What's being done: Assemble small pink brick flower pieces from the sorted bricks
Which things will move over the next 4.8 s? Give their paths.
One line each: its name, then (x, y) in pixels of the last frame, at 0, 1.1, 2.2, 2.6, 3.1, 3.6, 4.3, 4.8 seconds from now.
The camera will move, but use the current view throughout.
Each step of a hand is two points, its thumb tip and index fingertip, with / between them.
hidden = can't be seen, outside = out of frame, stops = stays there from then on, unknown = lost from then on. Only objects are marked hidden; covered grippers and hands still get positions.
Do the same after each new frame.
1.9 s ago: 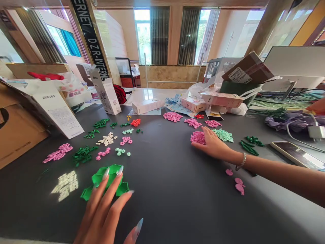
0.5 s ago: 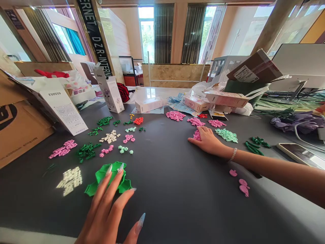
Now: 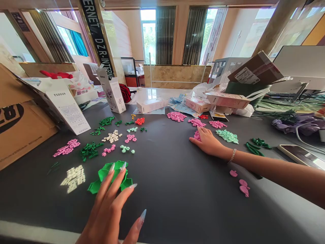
pile of small pink bricks: (198, 136) (192, 135) (184, 132) (183, 131) (178, 129) (173, 128) (157, 121) (154, 120)
left hand: (133, 213)/(136, 189) (134, 211)/(133, 189) (134, 212)/(133, 190) (134, 210)/(134, 191) (133, 211)/(134, 196) (133, 211)/(135, 195) (132, 211)/(134, 195) (130, 211)/(133, 197)
right hand: (190, 138)/(194, 128) (189, 136)/(190, 135) (180, 134)/(183, 133) (179, 132)/(183, 133) (177, 131)/(178, 132) (171, 129)/(173, 128) (155, 122)/(158, 123) (153, 120)/(157, 121)

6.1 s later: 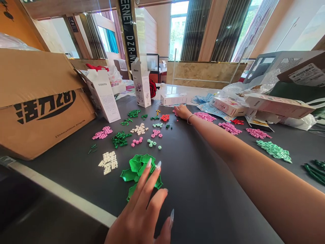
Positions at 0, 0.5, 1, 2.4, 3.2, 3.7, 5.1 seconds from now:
left hand: (160, 209)/(166, 195) (161, 214)/(167, 199) (159, 214)/(167, 199) (160, 212)/(167, 198) (163, 210)/(168, 195) (162, 211)/(167, 197) (162, 209)/(166, 203)
right hand: (175, 109)/(175, 112) (184, 98)/(178, 107) (179, 107)/(180, 108) (224, 125)/(229, 132) (226, 138)/(230, 140) (217, 131)/(219, 135) (213, 133)/(216, 134)

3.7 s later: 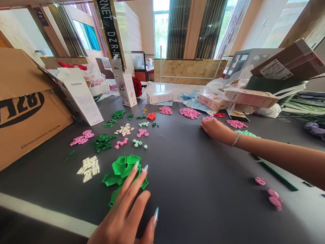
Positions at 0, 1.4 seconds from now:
left hand: (147, 211)/(151, 196) (145, 210)/(149, 203)

